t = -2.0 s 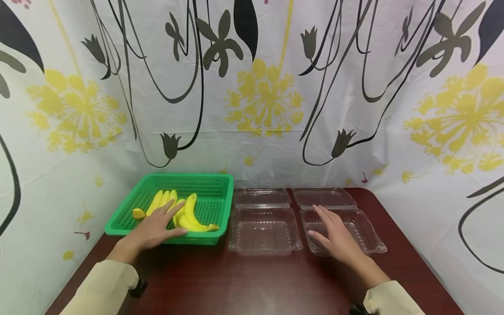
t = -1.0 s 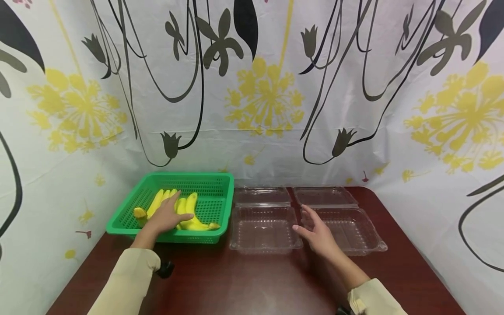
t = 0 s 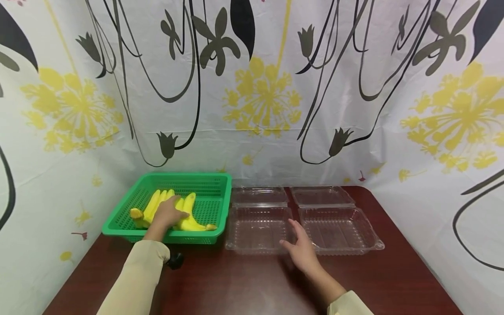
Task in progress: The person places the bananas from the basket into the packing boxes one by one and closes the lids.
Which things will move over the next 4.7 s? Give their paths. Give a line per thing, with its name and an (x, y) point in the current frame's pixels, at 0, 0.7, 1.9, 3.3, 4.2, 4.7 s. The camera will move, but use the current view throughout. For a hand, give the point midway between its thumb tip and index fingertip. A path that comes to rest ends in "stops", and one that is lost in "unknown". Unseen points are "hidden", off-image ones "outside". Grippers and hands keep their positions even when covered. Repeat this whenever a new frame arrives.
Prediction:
yellow banana bunch: (187, 218) (186, 216) (193, 189) (249, 196) (264, 212) (264, 218)
left hand: (189, 205) (185, 205) (191, 177) (247, 183) (267, 202) (266, 208)

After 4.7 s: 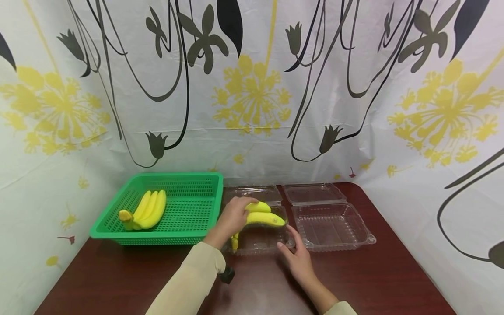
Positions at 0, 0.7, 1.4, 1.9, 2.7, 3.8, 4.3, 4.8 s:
left hand: (258, 207) (259, 209) (257, 210) (248, 221) (235, 230) (233, 233) stops
right hand: (287, 234) (287, 234) (288, 232) (291, 227) (287, 216) (287, 189) (291, 191) (294, 192)

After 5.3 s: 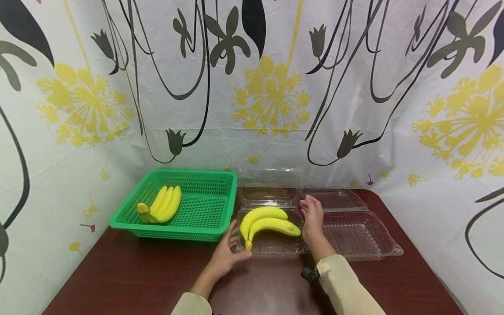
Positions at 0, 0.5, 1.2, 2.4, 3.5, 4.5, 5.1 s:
right hand: (312, 195) (315, 195) (310, 203) (309, 227) (312, 231) stops

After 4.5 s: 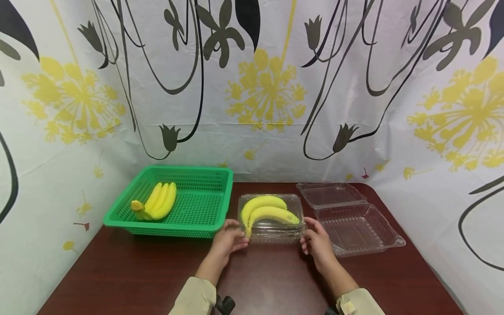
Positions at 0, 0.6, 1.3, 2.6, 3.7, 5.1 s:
yellow banana bunch: (265, 210) (266, 209) (265, 203) (261, 193) stops
clear plastic clamshell box: (270, 217) (270, 216) (268, 209) (264, 199) stops
left hand: (246, 230) (247, 230) (245, 220) (250, 216) (250, 213) (181, 209)
right hand: (308, 226) (308, 225) (306, 217) (292, 207) (288, 213) (324, 214)

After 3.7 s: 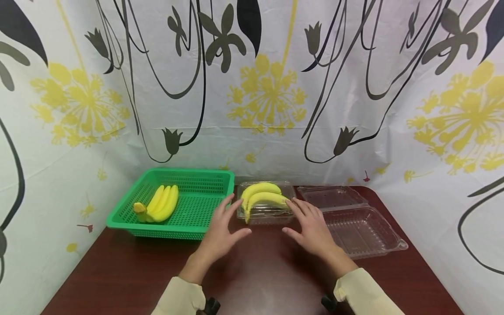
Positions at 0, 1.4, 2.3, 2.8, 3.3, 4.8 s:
clear plastic clamshell box: (350, 222) (350, 222) (350, 222) (350, 222) (344, 224) (335, 224)
left hand: (251, 214) (183, 210) (160, 207) (157, 209) stops
right hand: (289, 216) (325, 216) (345, 213) (355, 213) (366, 215) (365, 219)

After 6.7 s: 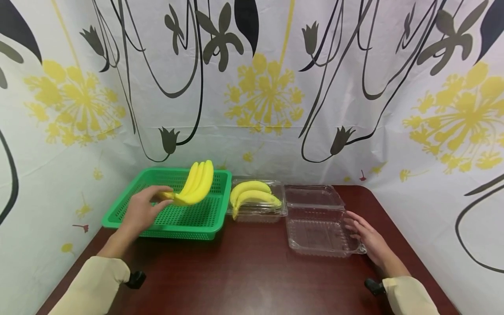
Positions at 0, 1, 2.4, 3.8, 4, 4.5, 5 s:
yellow banana bunch: (196, 185) (227, 193) (286, 211) (306, 226) (310, 228) (319, 231) (322, 233)
left hand: (176, 197) (206, 206) (265, 215) (289, 221) (292, 221) (302, 226) (305, 230)

